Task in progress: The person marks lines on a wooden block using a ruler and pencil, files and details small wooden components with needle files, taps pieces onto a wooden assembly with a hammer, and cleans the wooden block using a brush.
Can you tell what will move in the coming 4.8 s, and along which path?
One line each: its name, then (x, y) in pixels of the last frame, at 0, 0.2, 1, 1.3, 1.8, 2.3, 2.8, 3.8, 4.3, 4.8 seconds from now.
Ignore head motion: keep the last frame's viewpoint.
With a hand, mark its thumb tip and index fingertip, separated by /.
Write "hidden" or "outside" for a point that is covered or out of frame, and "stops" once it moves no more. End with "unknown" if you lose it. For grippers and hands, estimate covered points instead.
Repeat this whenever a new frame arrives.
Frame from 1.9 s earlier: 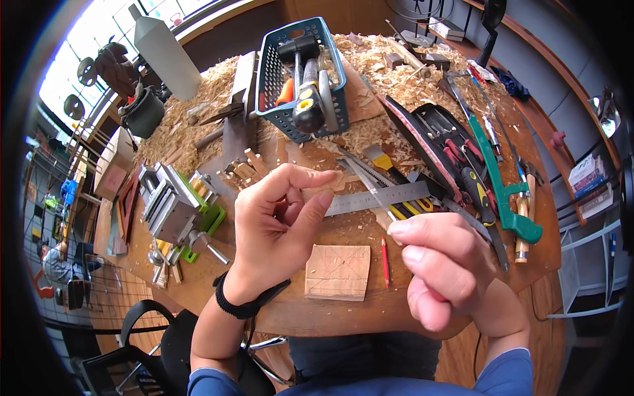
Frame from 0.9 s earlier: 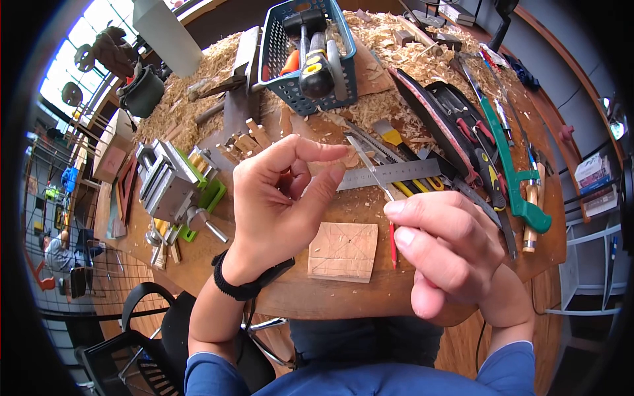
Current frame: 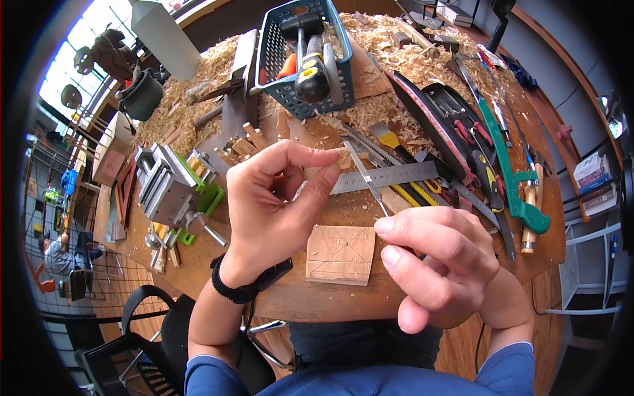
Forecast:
red-handled needle file: (382, 207) (384, 197) (384, 202) (381, 208) (387, 203) (387, 203) (380, 208) (404, 177) (396, 178) (397, 204)
small flat wooden piece with a peg: (339, 159) (342, 160) (341, 162) (337, 160) (342, 164) (342, 163) (337, 159) (327, 186) hidden hidden
left hand: (328, 173)/(327, 162) (333, 175)/(331, 164) (332, 170)/(332, 160) (331, 168)/(331, 157) (331, 174)/(328, 159) (327, 172)/(330, 160) (329, 173)/(322, 163) (314, 186)/(319, 176) (299, 202)/(307, 199) (282, 226)/(284, 218)
right hand: (397, 339)/(387, 258) (401, 324)/(391, 241) (409, 326)/(396, 242) (411, 335)/(394, 252) (417, 331)/(408, 243) (418, 324)/(407, 243) (366, 318)/(377, 265) (415, 184)/(434, 159) (385, 185)/(396, 179) (401, 167)/(402, 169)

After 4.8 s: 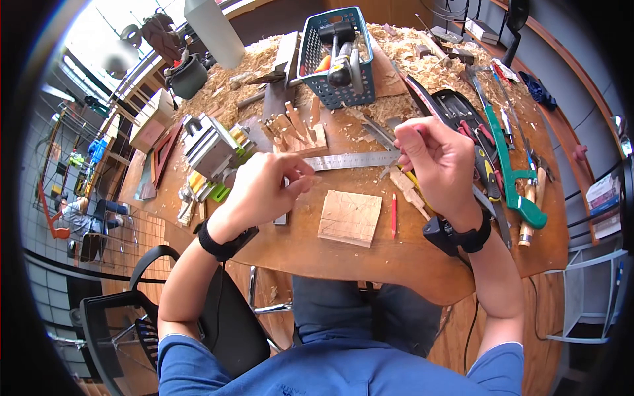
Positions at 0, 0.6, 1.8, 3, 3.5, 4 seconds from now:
red-handled needle file: (394, 161) (397, 164) hidden (422, 143) (443, 148) (437, 147)
small flat wooden piece with a peg: hidden (313, 205) (294, 219) stops
left hand: (305, 183)/(308, 177) (302, 208)/(301, 200) (362, 142)/(354, 142) (345, 168)/(343, 158) (346, 173)/(345, 166) (348, 172)/(346, 165)
right hand: (396, 131)/(400, 138) (409, 120)/(399, 127) (414, 129)/(425, 140) (453, 121)/(441, 114) (524, 174)/(488, 121) (510, 157)/(489, 117)

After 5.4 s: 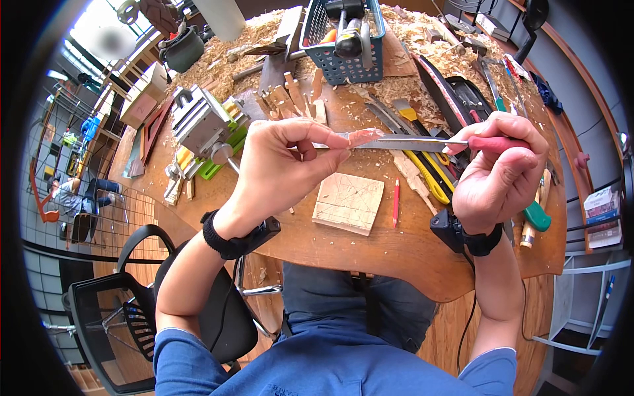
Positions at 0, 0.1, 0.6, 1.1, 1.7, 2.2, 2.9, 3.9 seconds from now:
red-handled needle file: (451, 142) (450, 142) (452, 141) (438, 143) (433, 151) (433, 152) (436, 150) (430, 152)
small curved, tapered wooden piece: (364, 137) (364, 136) (365, 142) (359, 149) (362, 153) (363, 155) (371, 155) (377, 159)
left hand: (339, 157)/(340, 147) (339, 156)/(338, 148) (347, 159)/(338, 133) (336, 137)/(340, 136) (357, 135)/(359, 135) (355, 138)/(358, 139) (351, 142)/(360, 126) (358, 157)/(373, 127)
right hand: (529, 162)/(504, 113) (530, 162)/(504, 113) (530, 161)/(506, 111) (523, 154)/(495, 111) (519, 159)/(490, 111) (517, 159)/(488, 111) (515, 157)/(487, 113) (500, 150)/(474, 115)

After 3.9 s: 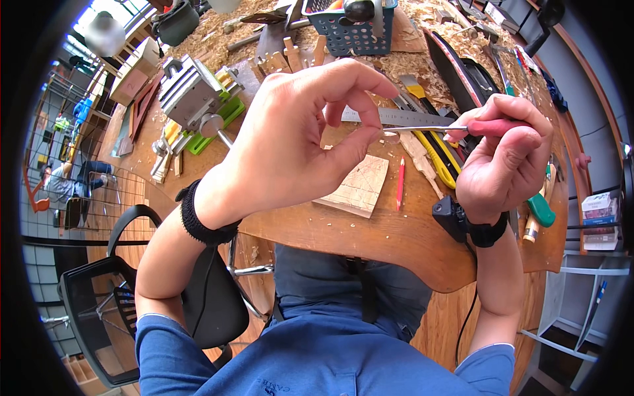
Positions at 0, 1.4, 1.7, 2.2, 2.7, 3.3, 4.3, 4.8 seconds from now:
red-handled needle file: (451, 129) (439, 128) (442, 129) (444, 126) (441, 127) (445, 127) (409, 106) (378, 122)
small curved, tapered wooden piece: (387, 133) (282, 173) (289, 168) stops
long pencil-marked wooden stick: (178, 164) (178, 164) (178, 164) (178, 164) (209, 161) (291, 156) (377, 68) (383, 60)
left hand: (367, 129)/(386, 95) (274, 159)/(279, 153) (294, 215)/(293, 194) (263, 196)/(281, 169) (177, 162)/(166, 171) (280, 157)/(291, 173) (353, 67)/(379, 88) (350, 51)/(377, 62)
right hand: (530, 136)/(500, 94) (523, 132)/(491, 90) (529, 141)/(497, 96) (527, 133)/(497, 94) (518, 123)/(487, 90) (517, 123)/(486, 90) (459, 78)/(442, 78) (408, 123)/(410, 114)

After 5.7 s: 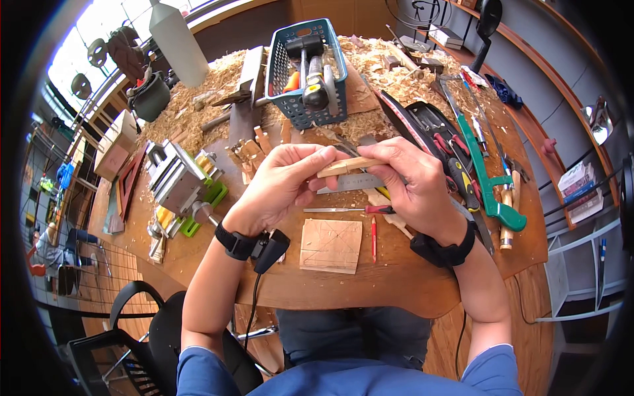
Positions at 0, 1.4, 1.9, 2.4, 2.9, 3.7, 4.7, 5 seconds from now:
long pencil-marked wooden stick: (352, 164) (345, 160) (344, 161) (342, 160) (347, 164) (338, 157) (366, 182) (370, 179)
left hand: (330, 148)/(347, 162) (310, 152)/(331, 153) (312, 151)/(332, 155) (312, 152)/(334, 154) (316, 161)/(332, 159) (312, 153)/(326, 159) (351, 212)/(347, 208) (348, 200)/(341, 207)
right hand: (374, 167)/(365, 149) (375, 164)/(367, 153) (380, 160)/(367, 153) (381, 158)/(366, 156) (386, 156)/(375, 180) (374, 165)/(366, 167) (375, 163)/(362, 145) (383, 159)/(367, 140)

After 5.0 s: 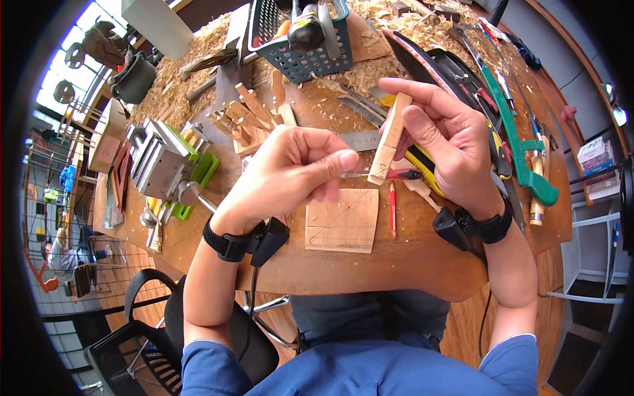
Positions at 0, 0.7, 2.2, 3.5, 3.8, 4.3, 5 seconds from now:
long pencil-marked wooden stick: (389, 139) (388, 137) (347, 140) (349, 138) (348, 139) (354, 133) (359, 122)
left hand: (359, 166)/(350, 175) (355, 192)/(355, 170) (315, 105)/(331, 99) (323, 119)/(333, 102) (323, 119)/(333, 101) (320, 118)/(333, 94) (321, 119)/(328, 83)
right hand: (404, 111)/(380, 87) (402, 110)/(382, 85) (366, 183)/(375, 195) (367, 181)/(379, 190) (367, 184)/(378, 190) (372, 178)/(387, 169) (377, 155)/(400, 138)

